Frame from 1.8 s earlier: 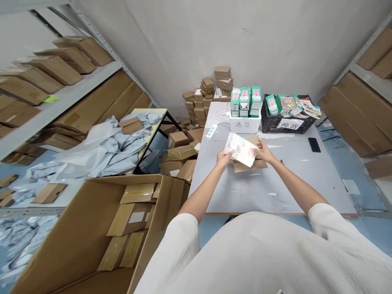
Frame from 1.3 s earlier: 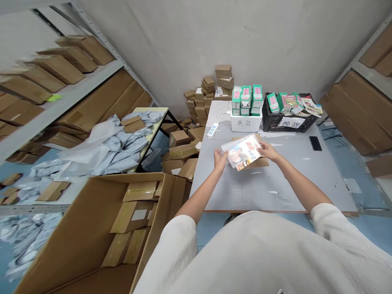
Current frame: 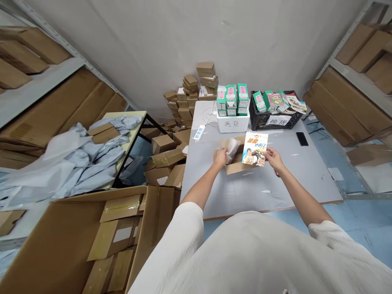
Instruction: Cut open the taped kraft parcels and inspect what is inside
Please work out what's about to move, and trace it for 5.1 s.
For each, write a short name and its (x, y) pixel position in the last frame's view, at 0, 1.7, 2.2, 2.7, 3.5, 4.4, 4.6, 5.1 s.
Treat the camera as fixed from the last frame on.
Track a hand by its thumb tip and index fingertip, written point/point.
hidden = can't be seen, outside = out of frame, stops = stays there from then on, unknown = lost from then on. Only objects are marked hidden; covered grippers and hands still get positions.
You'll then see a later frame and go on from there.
colorful paperback book: (255, 149) (237, 151) (238, 155) (237, 148) (232, 159) (253, 151) (269, 142) (291, 122)
white foam sleeve: (232, 149) hidden hidden hidden hidden (236, 156) stops
left hand: (230, 153)/(229, 154) (238, 150)/(238, 149) (232, 150)/(232, 150) (241, 153)/(240, 150) (225, 157)/(226, 155) (249, 163)/(246, 162) (262, 155)/(258, 153) (283, 136)/(277, 133)
right hand: (261, 152)/(262, 150) (239, 162)/(236, 156) (246, 157)/(247, 155) (240, 160)/(238, 155) (244, 166)/(244, 164) (262, 162)/(262, 158) (276, 155)/(273, 150) (295, 135)/(291, 134)

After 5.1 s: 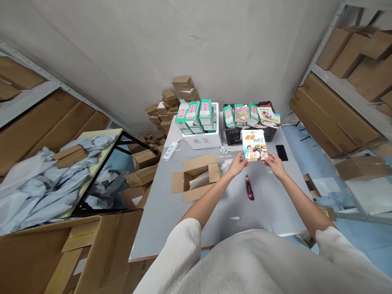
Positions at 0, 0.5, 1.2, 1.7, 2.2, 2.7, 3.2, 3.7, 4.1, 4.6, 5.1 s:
colorful paperback book: (254, 145) (245, 116) (242, 113) stops
white foam sleeve: (199, 180) (199, 180) (199, 180) (199, 180) (199, 180) (205, 181) (203, 180) (192, 183) (155, 192) (101, 201) hidden
small open kraft box: (197, 178) (197, 178) (197, 178) (197, 178) (202, 178) (207, 177) (210, 176) (200, 177) (172, 181) (128, 187) (131, 193)
right hand: (263, 157)/(264, 153) (251, 125)/(252, 124) (247, 128)/(247, 127) (241, 146)/(239, 145) (225, 169)/(225, 168) (224, 180)/(224, 175) (223, 180)/(222, 177) (213, 180)/(213, 177) (179, 185)/(180, 181) (133, 188)/(139, 181) (141, 195)/(143, 192)

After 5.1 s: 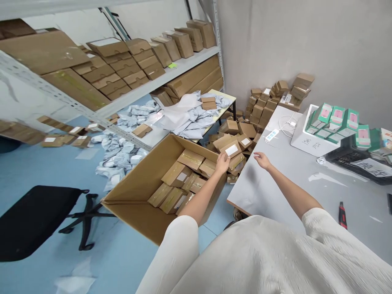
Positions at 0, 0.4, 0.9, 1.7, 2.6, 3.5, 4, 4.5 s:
left hand: (229, 157)/(228, 154) (227, 172)/(226, 169) (206, 190)/(206, 186) (179, 207)/(178, 201) (182, 190)/(180, 187) (190, 191)/(186, 185) (187, 192)/(181, 184) (184, 193)/(171, 182)
right hand: (254, 156)/(253, 154) (249, 166)/(246, 165) (225, 176)/(222, 176) (198, 183)/(196, 183) (193, 180)/(190, 180) (187, 180)/(177, 174) (186, 179)/(175, 175) (190, 183)/(173, 178)

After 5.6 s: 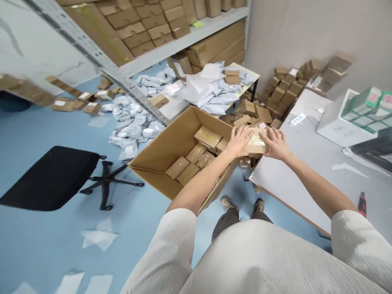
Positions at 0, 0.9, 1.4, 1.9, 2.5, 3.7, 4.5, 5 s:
taped kraft parcel: (256, 141) (308, 161) (315, 165) stops
taped kraft parcel: (206, 160) (206, 160) (206, 160) (206, 160) (206, 160) (219, 166) (216, 162) (201, 150)
left hand: (247, 152)/(254, 131) (297, 169)/(303, 159) (286, 164)/(287, 154) (242, 162)/(239, 153) (202, 172)/(200, 166) (212, 178)/(211, 175) (211, 175)/(209, 172) (190, 161)/(184, 158)
right hand: (263, 154)/(260, 132) (307, 174)/(310, 157) (298, 166)/(296, 155) (262, 157)/(256, 151) (219, 157)/(215, 153) (213, 175)/(211, 160) (211, 168)/(208, 156) (198, 157)/(191, 141)

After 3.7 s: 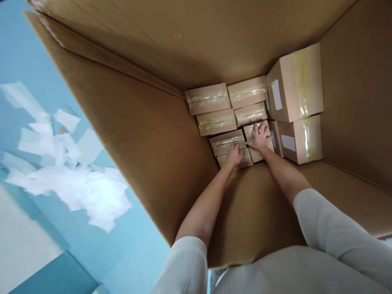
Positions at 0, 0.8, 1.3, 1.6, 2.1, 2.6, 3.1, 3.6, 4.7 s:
taped kraft parcel: (259, 140) (265, 140) (280, 127) (340, 145) outside outside (380, 266) (387, 271) outside
left hand: (241, 151)/(241, 143) (244, 150)/(244, 142) (242, 128)/(237, 108) (276, 129)/(271, 70) outside outside (363, 285)/outside (377, 285)/outside (249, 167)/(250, 151)
right hand: (244, 144)/(256, 124) (251, 141)/(261, 119) (263, 134)/(280, 87) (299, 147)/outside unknown

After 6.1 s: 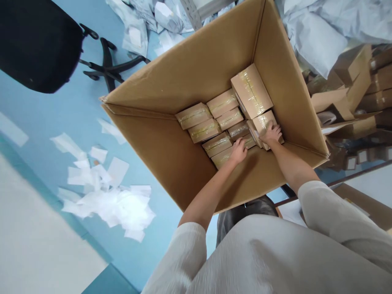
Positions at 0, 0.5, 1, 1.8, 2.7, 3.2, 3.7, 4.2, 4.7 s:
taped kraft parcel: (266, 129) (259, 134) (262, 132) (340, 250) outside outside (350, 287) (344, 289) (344, 289)
left hand: (246, 147)/(247, 140) (244, 145)/(245, 136) (244, 140)/(240, 117) (317, 217)/(331, 199) (306, 262)/(313, 252) (319, 270)/(332, 263) (326, 259)/(335, 251) (338, 258)/(348, 250) (357, 250)/(365, 242)
right hand: (257, 135)/(272, 122) (250, 141)/(268, 126) (247, 144)/(273, 114) (307, 237)/(354, 219) (301, 284)/(330, 272) (314, 285)/(342, 278) (324, 273)/(345, 260) (346, 271)/(355, 256) (349, 246)/(363, 237)

